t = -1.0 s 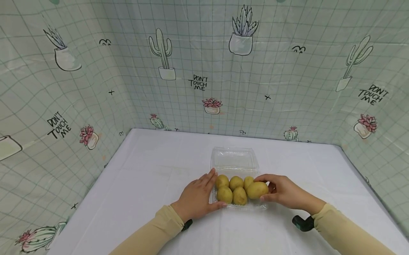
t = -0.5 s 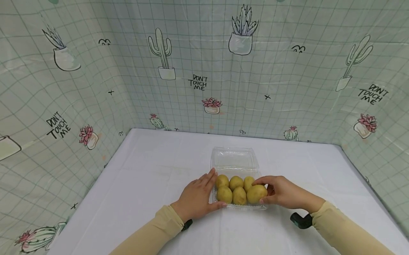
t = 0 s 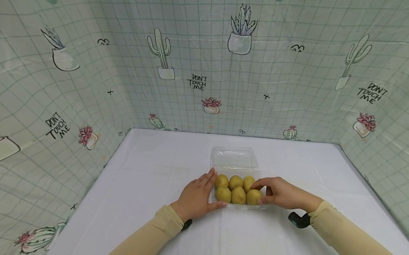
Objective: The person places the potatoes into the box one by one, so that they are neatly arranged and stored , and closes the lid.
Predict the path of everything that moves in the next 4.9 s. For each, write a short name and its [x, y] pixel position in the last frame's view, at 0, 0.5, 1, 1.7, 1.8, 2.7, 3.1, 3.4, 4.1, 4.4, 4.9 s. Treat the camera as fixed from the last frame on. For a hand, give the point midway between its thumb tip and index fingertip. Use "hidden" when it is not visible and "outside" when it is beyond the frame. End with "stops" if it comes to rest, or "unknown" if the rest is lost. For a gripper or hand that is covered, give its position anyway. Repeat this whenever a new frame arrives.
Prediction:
right hand: [255, 194] [254, 194] [255, 193] [256, 191] [256, 191] [259, 173] [257, 171] [257, 169] [259, 163] [260, 161] [264, 162]

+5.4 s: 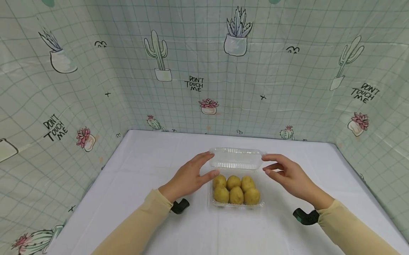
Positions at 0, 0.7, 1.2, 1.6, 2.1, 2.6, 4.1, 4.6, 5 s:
clear plastic box with hinged lid: [236, 178] [236, 181] [237, 182] [237, 183] [237, 185] stops
left hand: [218, 162] [216, 167] [216, 170] [215, 173] [215, 173] [215, 176] [215, 181] [216, 184] [215, 186]
right hand: [265, 165] [269, 171] [270, 170] [270, 171] [268, 175] [268, 178] [264, 184] [263, 187] [262, 190]

